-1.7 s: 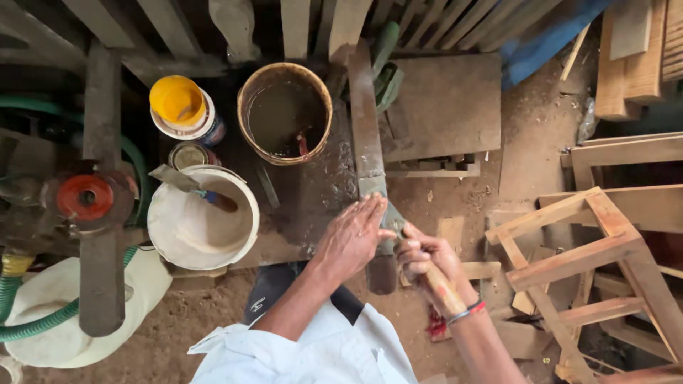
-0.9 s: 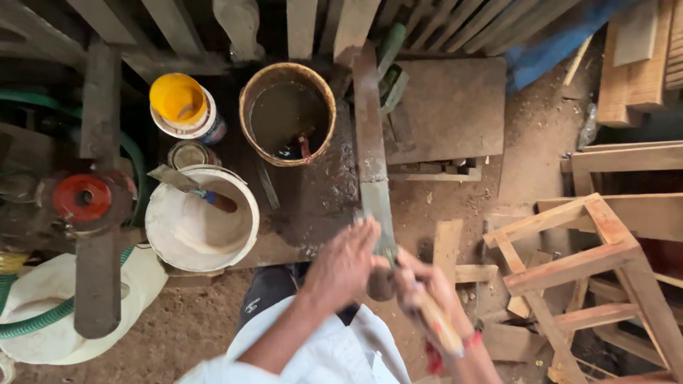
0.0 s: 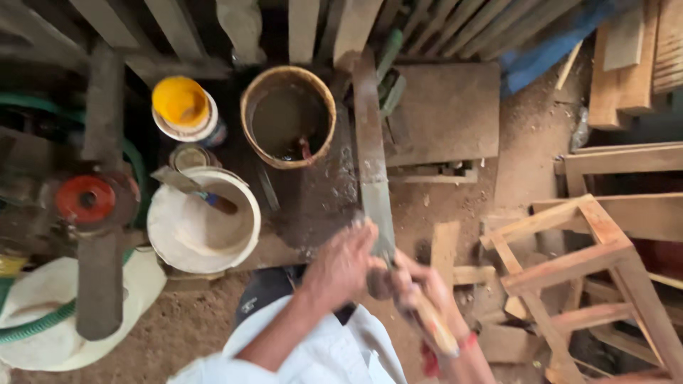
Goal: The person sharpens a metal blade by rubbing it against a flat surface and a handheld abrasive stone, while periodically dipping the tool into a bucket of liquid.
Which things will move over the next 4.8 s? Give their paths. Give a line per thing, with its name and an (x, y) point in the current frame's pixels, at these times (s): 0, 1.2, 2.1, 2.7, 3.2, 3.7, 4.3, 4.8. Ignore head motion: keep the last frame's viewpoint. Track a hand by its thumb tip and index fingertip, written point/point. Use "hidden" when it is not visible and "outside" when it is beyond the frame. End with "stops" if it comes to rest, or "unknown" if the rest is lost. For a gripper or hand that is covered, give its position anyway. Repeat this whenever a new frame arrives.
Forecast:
wide chisel with wooden handle: (403, 277) (407, 252) (418, 264) (420, 285) (410, 288) (394, 267) (386, 225) (349, 213)
left hand: (374, 260)/(370, 228) (388, 240)/(377, 206) (384, 248)/(391, 214) (399, 266)/(397, 231) (377, 267)/(379, 229) (369, 250)/(364, 216) (362, 203)/(355, 170) (299, 144)/(301, 140)
right hand: (401, 265)/(381, 255) (409, 240)/(393, 234) (420, 255)/(399, 245) (424, 270)/(411, 274) (409, 272)/(381, 268) (397, 245)/(386, 258) (384, 206)/(361, 200) (363, 203)/(329, 176)

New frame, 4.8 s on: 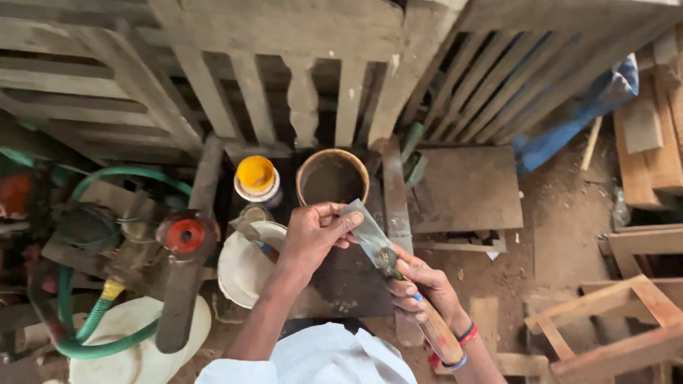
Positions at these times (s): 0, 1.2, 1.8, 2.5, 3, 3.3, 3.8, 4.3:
wide chisel with wooden handle: (397, 273) (429, 280) (440, 297) (445, 318) (435, 310) (430, 305) (430, 299) (429, 278)
left hand: (357, 216)/(358, 214) (344, 187)/(342, 196) (401, 290)/(404, 258) (407, 308)/(405, 272) (399, 306)/(395, 271) (392, 297)/(388, 264) (392, 301)/(387, 266) (390, 278)/(384, 248)
right hand: (409, 264)/(380, 242) (425, 288)/(419, 253) (434, 303)/(424, 273) (440, 329)/(424, 295) (440, 326)/(414, 289) (432, 316)/(408, 285) (436, 317)/(409, 282) (425, 285)/(408, 260)

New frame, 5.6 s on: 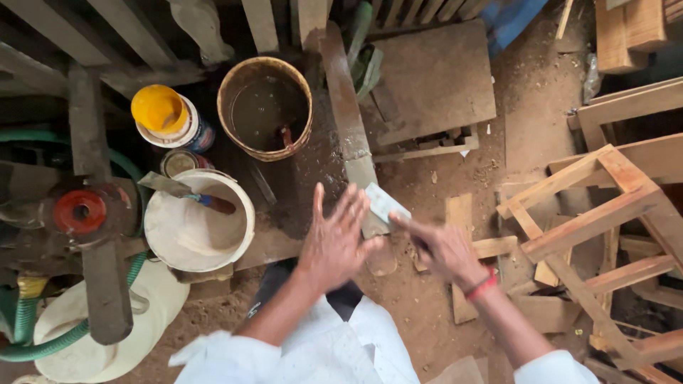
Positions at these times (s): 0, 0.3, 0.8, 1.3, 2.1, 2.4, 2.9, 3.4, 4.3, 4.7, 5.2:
wide chisel with wooden handle: (416, 230) (418, 222) (402, 211) (412, 206) (351, 227) (340, 207) (324, 171) (313, 162) (314, 158) (303, 135) (282, 118)
left hand: (380, 244)/(364, 200) (380, 233)/(364, 190) (366, 219)/(347, 179) (377, 213)/(360, 174) (310, 175)/(289, 128) (303, 157)/(283, 120) (282, 103)/(280, 105) (292, 123)/(292, 97) (288, 121)/(279, 96) (241, 80)/(249, 75) (219, 54)/(211, 24)
right hand: (415, 243)/(389, 216) (418, 234)/(393, 206) (398, 219)/(380, 197) (419, 221)/(392, 194) (357, 207)/(330, 191) (345, 187)/(321, 172) (336, 160)/(327, 157) (328, 137)/(312, 141) (313, 169)/(308, 132) (307, 159)/(301, 100) (284, 138)/(286, 94)

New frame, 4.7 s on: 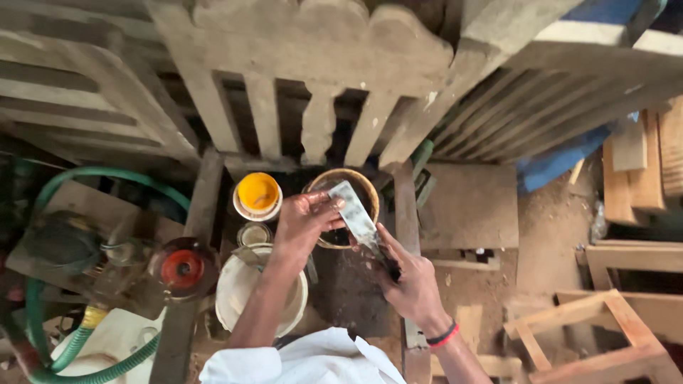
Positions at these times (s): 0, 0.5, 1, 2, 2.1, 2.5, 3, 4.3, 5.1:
wide chisel with wooden handle: (378, 250) (366, 236) (342, 245) (355, 243) (357, 242) (379, 237) (493, 201) outside outside
left hand: (342, 202)/(346, 198) (337, 190)/(335, 169) (340, 190)/(334, 173) (322, 164)/(326, 178) (319, 158)/(326, 176) (328, 175)/(328, 179) (396, 168)/(401, 173) outside (656, 70)/(682, 32)
right hand: (377, 269)/(381, 222) (362, 249)/(370, 215) (344, 257)/(325, 236) (361, 246)/(344, 243) (362, 245)/(339, 236) (391, 276)/(380, 248) (504, 221)/(508, 183) (678, 61)/outside (676, 77)/outside

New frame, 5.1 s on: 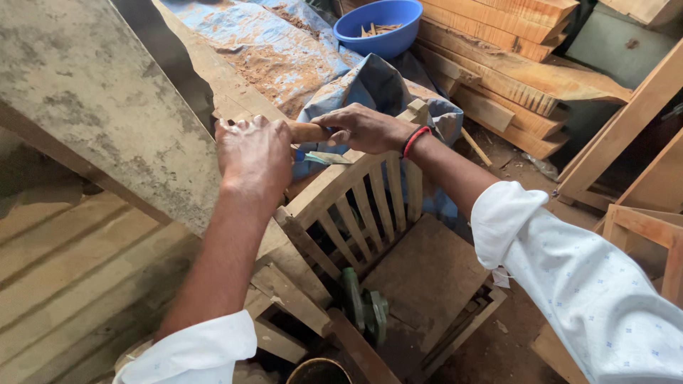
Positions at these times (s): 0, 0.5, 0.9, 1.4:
wide chisel with wooden handle: (339, 132) (343, 138) (349, 136) (354, 138)
left hand: (285, 157)/(273, 140) (302, 145)/(289, 118) (305, 137)/(289, 121) (302, 130)/(296, 111)
right hand: (333, 138)/(310, 120) (334, 149)/(319, 127) (347, 150)/(326, 128) (348, 146)/(335, 130)

